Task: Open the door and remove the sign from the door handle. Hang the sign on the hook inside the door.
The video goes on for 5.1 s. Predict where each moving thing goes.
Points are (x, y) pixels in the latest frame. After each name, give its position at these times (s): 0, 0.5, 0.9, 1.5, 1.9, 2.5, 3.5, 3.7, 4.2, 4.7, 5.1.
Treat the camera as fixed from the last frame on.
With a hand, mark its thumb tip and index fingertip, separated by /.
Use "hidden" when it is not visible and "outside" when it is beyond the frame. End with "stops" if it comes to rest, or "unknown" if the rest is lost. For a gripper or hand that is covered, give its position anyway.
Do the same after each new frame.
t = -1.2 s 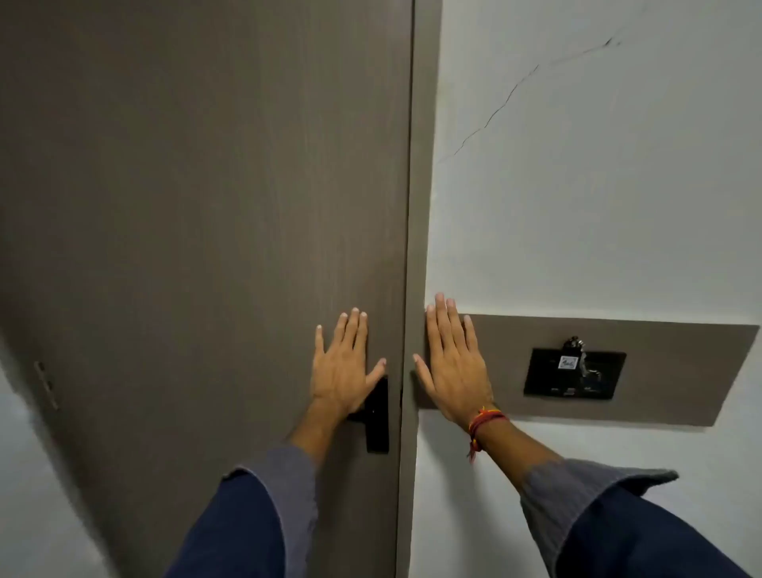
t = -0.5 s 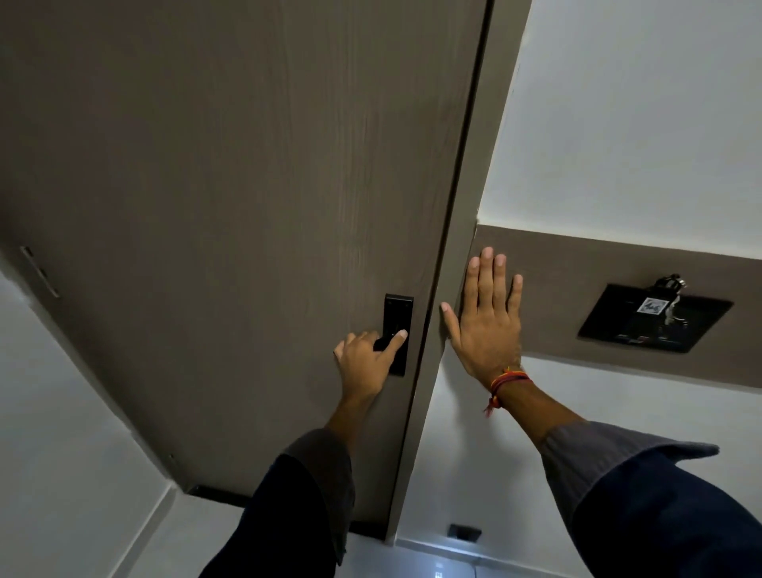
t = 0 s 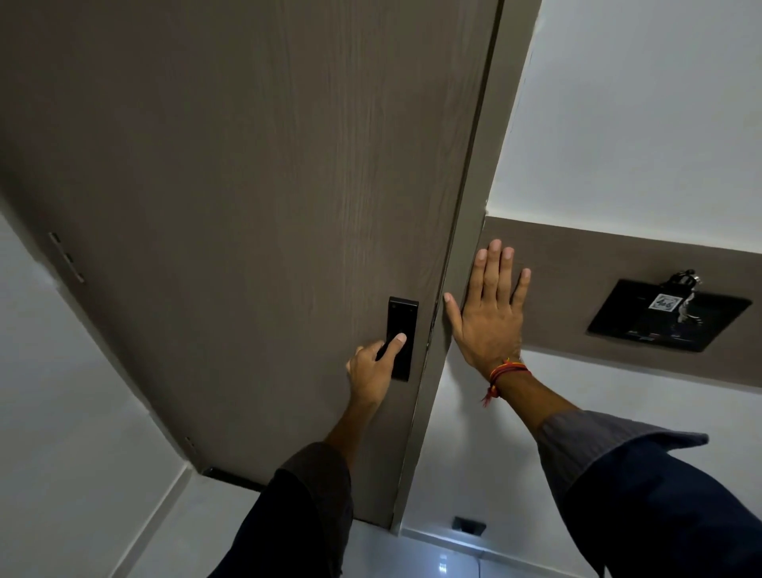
brown wooden door with black lever handle: (268, 226) (263, 222) (266, 241) (245, 303) (226, 318) (194, 319) (304, 455) stops
white do-not-disturb door hanger sign: hidden hidden (512, 481) (512, 481) (512, 481) (397, 462) (731, 457) outside outside outside outside
left hand: (400, 336)/(396, 365) (397, 367)/(371, 383) (384, 397)/(356, 396) (361, 473)/(312, 436) (344, 513)/(278, 480) (343, 534)/(246, 508) (604, 425)/(609, 425) (734, 464)/(726, 458) outside outside outside
right hand: (448, 290)/(490, 249) (448, 303)/(487, 258) (455, 320)/(486, 268) (415, 396)/(423, 326) (370, 422)/(361, 391) (317, 377)/(310, 378) (634, 348)/(626, 355) outside/(759, 408) outside outside outside

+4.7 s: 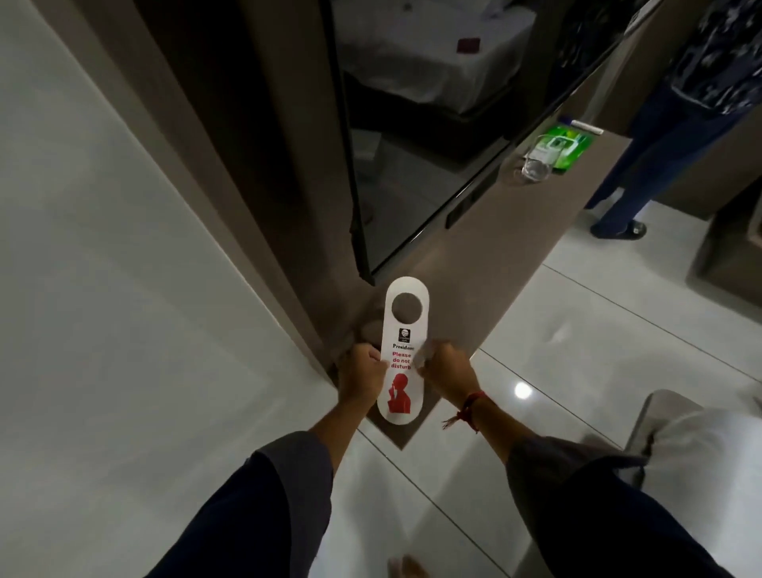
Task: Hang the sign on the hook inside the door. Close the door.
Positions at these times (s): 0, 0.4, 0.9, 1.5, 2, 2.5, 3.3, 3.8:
white do-not-disturb door hanger sign: (402, 350) (398, 361) (360, 426) hidden hidden hidden hidden hidden
left hand: (391, 361)/(381, 362) (391, 370)/(379, 367) (145, 540)/(107, 501) unknown
right hand: (413, 367)/(418, 350) (404, 379)/(412, 348) (193, 500)/(185, 490) unknown

